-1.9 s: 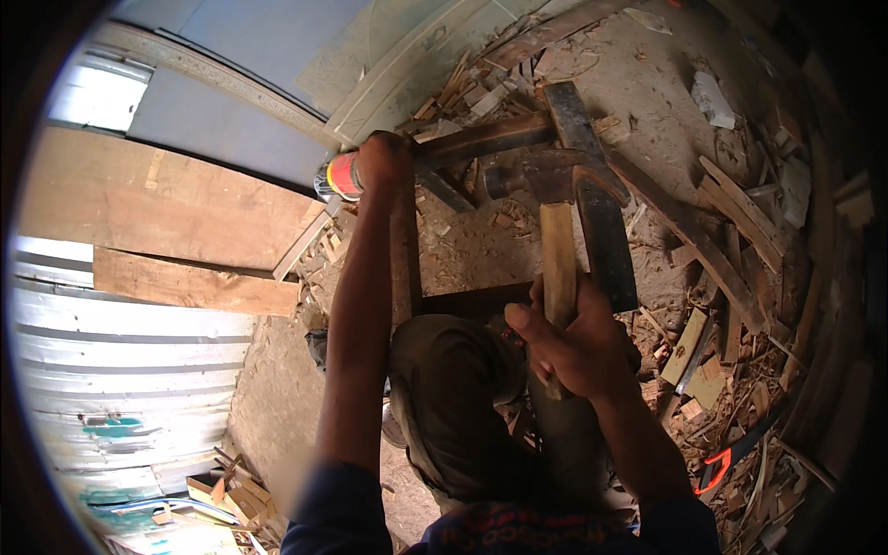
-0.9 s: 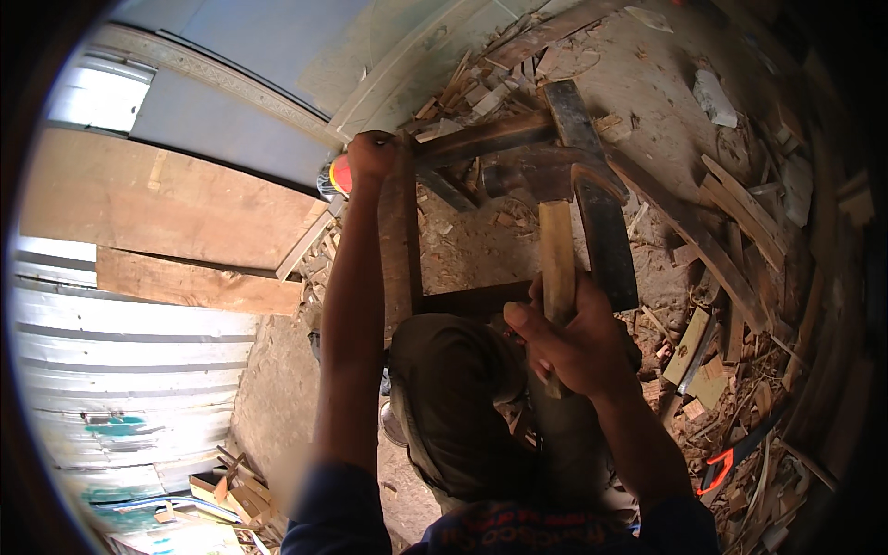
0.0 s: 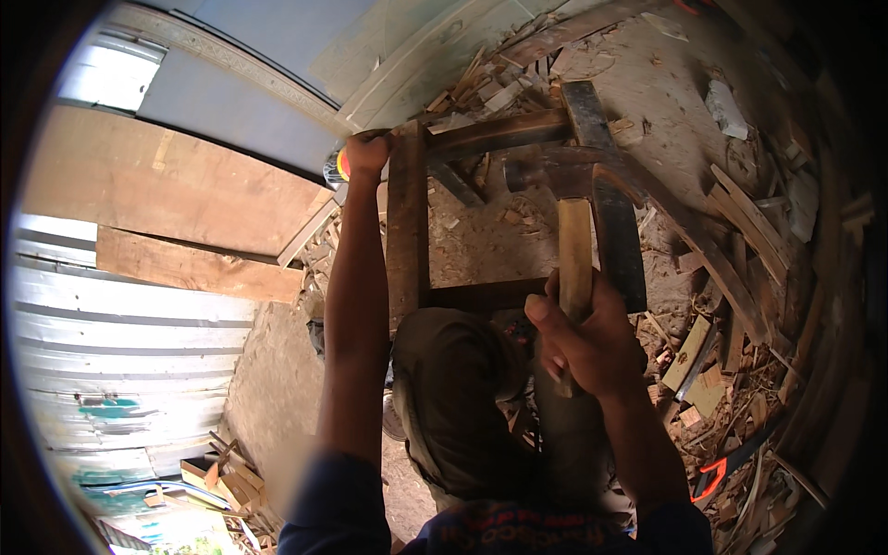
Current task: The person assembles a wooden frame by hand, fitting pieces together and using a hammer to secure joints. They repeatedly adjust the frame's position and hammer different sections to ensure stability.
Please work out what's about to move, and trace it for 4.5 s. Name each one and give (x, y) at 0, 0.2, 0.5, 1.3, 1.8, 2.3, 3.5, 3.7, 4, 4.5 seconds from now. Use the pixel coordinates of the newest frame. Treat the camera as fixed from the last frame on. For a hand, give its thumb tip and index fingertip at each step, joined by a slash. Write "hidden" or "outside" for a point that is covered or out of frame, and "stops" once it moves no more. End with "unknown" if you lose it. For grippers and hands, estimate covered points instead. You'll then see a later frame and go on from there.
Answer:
claw hammer with wooden handle: (574, 239) (575, 239) (577, 239) (578, 234) (575, 232) (462, 168) (402, 126) (404, 126) (399, 120) (390, 113)
dark wooden stool frame: (506, 215) (506, 215) (506, 215) (506, 215) (499, 212) (491, 211) (475, 214) stops
left hand: (392, 130)/(390, 133) (391, 133)/(390, 136) (386, 136)/(386, 137) (389, 135)/(386, 137) (392, 134)/(389, 135) (400, 139)/(398, 133) (406, 143)/(404, 137) (407, 145)/(405, 139) (395, 151)/(399, 152) (392, 168)/(414, 192)
right hand: (527, 299)/(549, 294) (530, 299)/(549, 294) (531, 300)/(550, 295) (541, 296)/(555, 289) (534, 294)/(554, 291) (455, 219)/(486, 230) (409, 153)/(436, 151) (413, 153)/(439, 152) (405, 147)/(437, 145) (393, 143)/(428, 144)

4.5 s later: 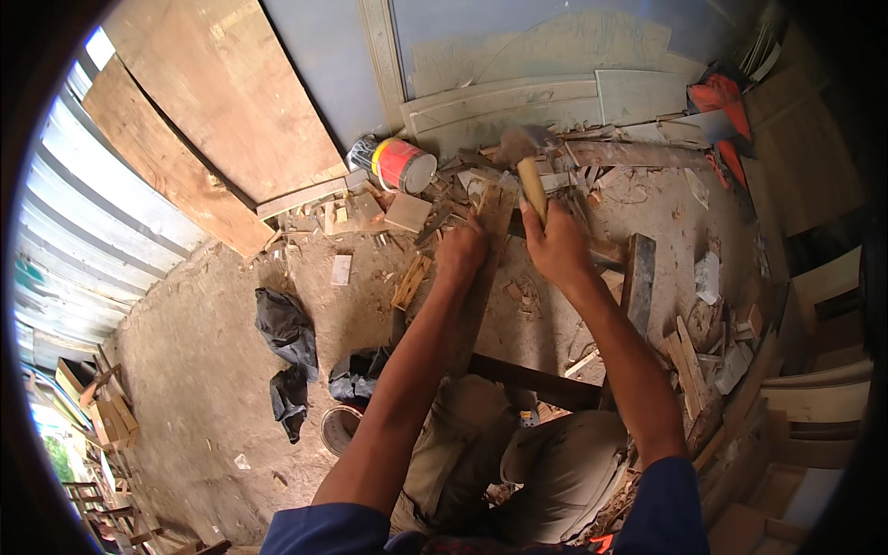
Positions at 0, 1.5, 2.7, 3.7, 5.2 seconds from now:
claw hammer with wooden handle: (530, 178) (522, 149) (542, 174) (532, 200) (599, 253)
left hand: (473, 210)/(468, 237) (519, 232)/(478, 237) (479, 213)/(476, 231) (474, 210)/(471, 230) (463, 188)/(471, 205)
right hand: (522, 208)/(539, 223) (516, 158)/(544, 180) (534, 203)/(548, 214) (534, 216)/(545, 229) (596, 279)/(589, 291)

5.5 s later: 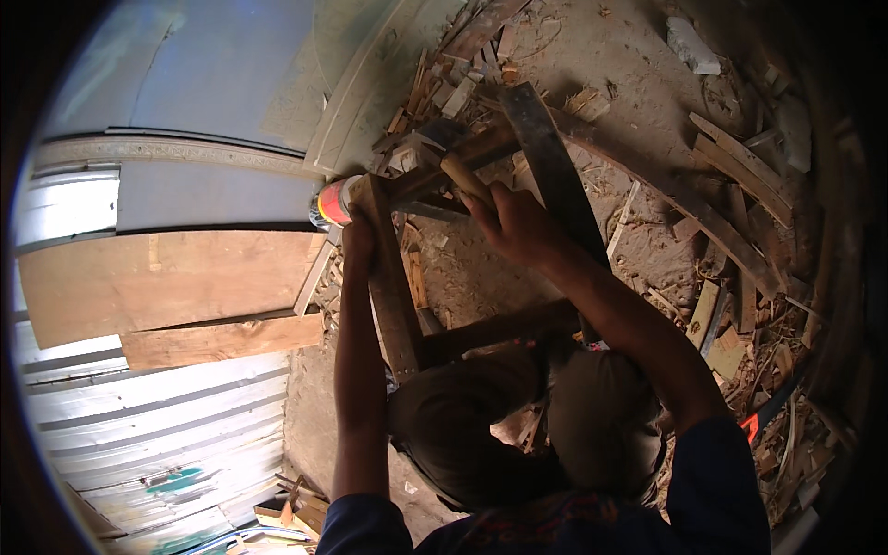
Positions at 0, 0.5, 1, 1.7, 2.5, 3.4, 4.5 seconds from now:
claw hammer with wooden handle: (461, 172) (486, 153) (519, 148) (495, 76) (495, 73) (630, 262) (618, 262)
dark wooden stool frame: (475, 239) (484, 236) (481, 244) (482, 257) (482, 249) (491, 253) (497, 253)
left hand: (350, 204)/(366, 228) (403, 224)/(364, 219) (396, 226)/(355, 223) (399, 314)/(399, 322) (393, 310)/(398, 312) (395, 323)/(404, 324) (406, 351)/(430, 364)
right hand: (469, 203)/(493, 208) (480, 185)/(494, 193) (507, 189)/(521, 196) (509, 97)/(531, 82) (509, 87)/(531, 76) (644, 276)/(655, 265) (575, 111)/(587, 127)

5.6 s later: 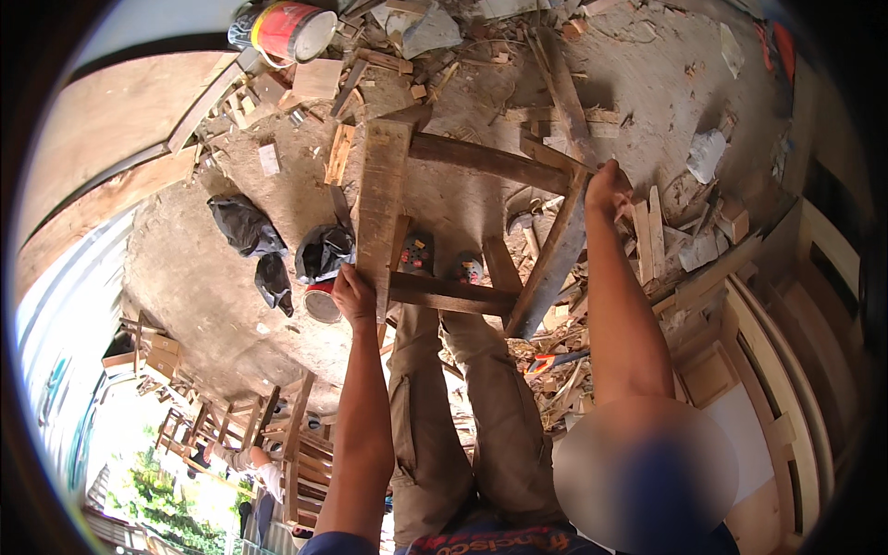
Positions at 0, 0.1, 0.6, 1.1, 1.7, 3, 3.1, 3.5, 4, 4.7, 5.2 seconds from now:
left hand: (345, 263)/(356, 274) (344, 262)/(355, 271) (327, 278)/(340, 288) (324, 277)/(348, 284) (325, 267)/(349, 264) (329, 288)/(354, 282) (328, 287)/(352, 280) (328, 280)/(351, 277) (354, 207)/(358, 212) stops
right hand: (613, 163)/(602, 172) (613, 159)/(602, 169) (616, 124)/(607, 149) (606, 133)/(600, 160) (625, 124)/(615, 136) (594, 160)/(597, 164) (596, 159)/(597, 163) (620, 168)/(614, 165) (572, 228)/(563, 241) (566, 235)/(555, 252) (563, 236)/(554, 246)

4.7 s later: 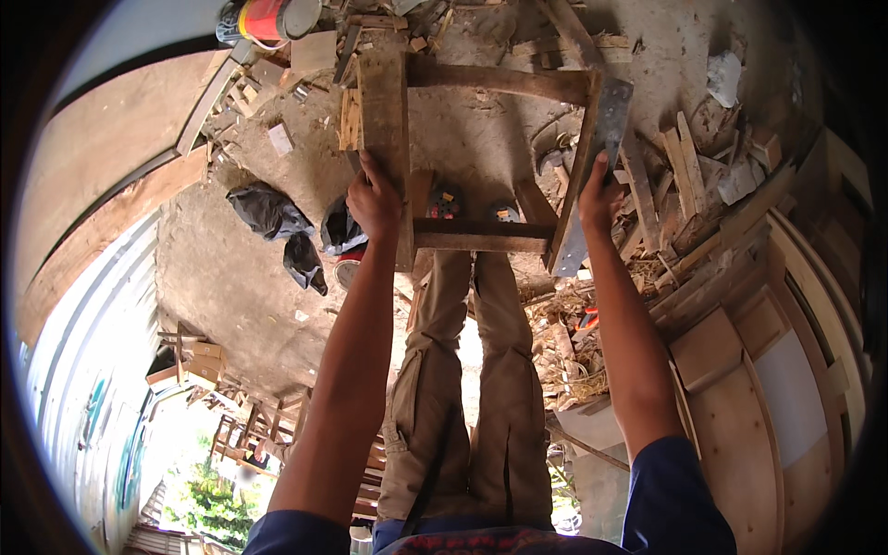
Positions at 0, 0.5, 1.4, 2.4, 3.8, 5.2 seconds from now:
dark wooden stool frame: (486, 160) (483, 165) (482, 154) (471, 120) (486, 92) (486, 92)
short brown wooden plank: (680, 171) (680, 171) (680, 171) (680, 171) (675, 279) (504, 92)
left hand: (368, 154)/(378, 172) (368, 158)/(377, 172) (375, 156)/(377, 166) (554, 221)/(545, 203) (497, 292)/(496, 262) (510, 152)/(471, 117)
right hand: (597, 157)/(589, 182) (594, 159)/(586, 176) (598, 150)/(595, 167) (634, 210)/(657, 213) (648, 339)/(641, 306) (555, 232)/(591, 214)

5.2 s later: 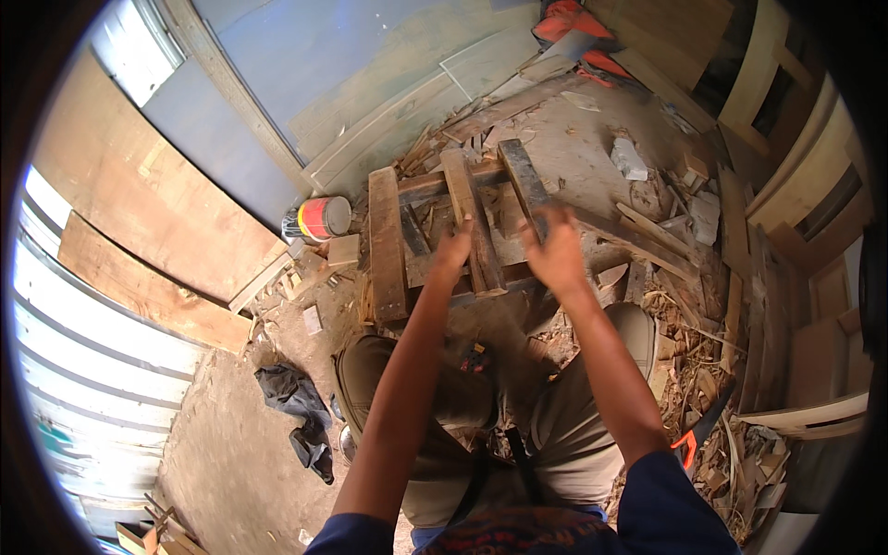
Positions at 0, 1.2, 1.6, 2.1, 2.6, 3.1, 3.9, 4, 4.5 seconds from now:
short brown wooden plank: (472, 222) (499, 217) (501, 217) (500, 218) (505, 220) stops
left hand: (469, 214)/(446, 225) (497, 211)/(494, 225) (511, 217)/(498, 229) (508, 217)/(488, 227) (518, 223)/(506, 230) (522, 224)/(518, 228) (517, 226)/(505, 228) (520, 226)/(508, 230) (521, 228)/(518, 233)
right hand: (518, 228)/(541, 209) (567, 227)/(562, 228) (569, 229)/(564, 231) (564, 227)/(562, 231) (563, 228)/(563, 231) (564, 229)/(565, 231) stops

